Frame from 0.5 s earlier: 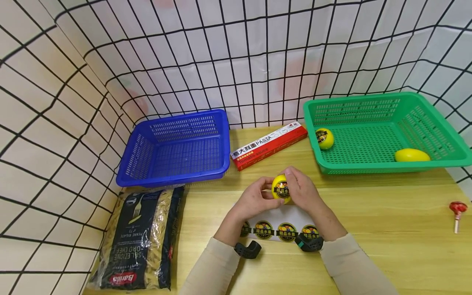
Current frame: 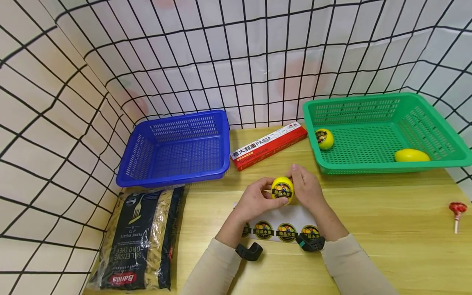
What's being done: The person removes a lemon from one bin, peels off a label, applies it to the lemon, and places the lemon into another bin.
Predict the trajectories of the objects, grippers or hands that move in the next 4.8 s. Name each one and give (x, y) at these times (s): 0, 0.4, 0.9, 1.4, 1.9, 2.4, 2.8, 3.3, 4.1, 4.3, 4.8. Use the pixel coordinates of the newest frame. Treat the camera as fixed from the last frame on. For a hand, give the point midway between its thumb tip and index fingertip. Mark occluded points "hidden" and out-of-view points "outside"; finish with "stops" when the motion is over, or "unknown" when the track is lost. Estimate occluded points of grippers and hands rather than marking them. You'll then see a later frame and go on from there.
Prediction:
yellow lemon with black label: (282, 190) (275, 183) (271, 180) (271, 180) (271, 179) (275, 180) (285, 171) (309, 152) (336, 149) (336, 151) (338, 155)
left hand: (286, 191) (279, 179) (276, 176) (275, 176) (275, 176) (279, 180) (290, 171) (314, 151) (340, 147) stops
right hand: (292, 170) (298, 164) (329, 163) (369, 161) (385, 160) stops

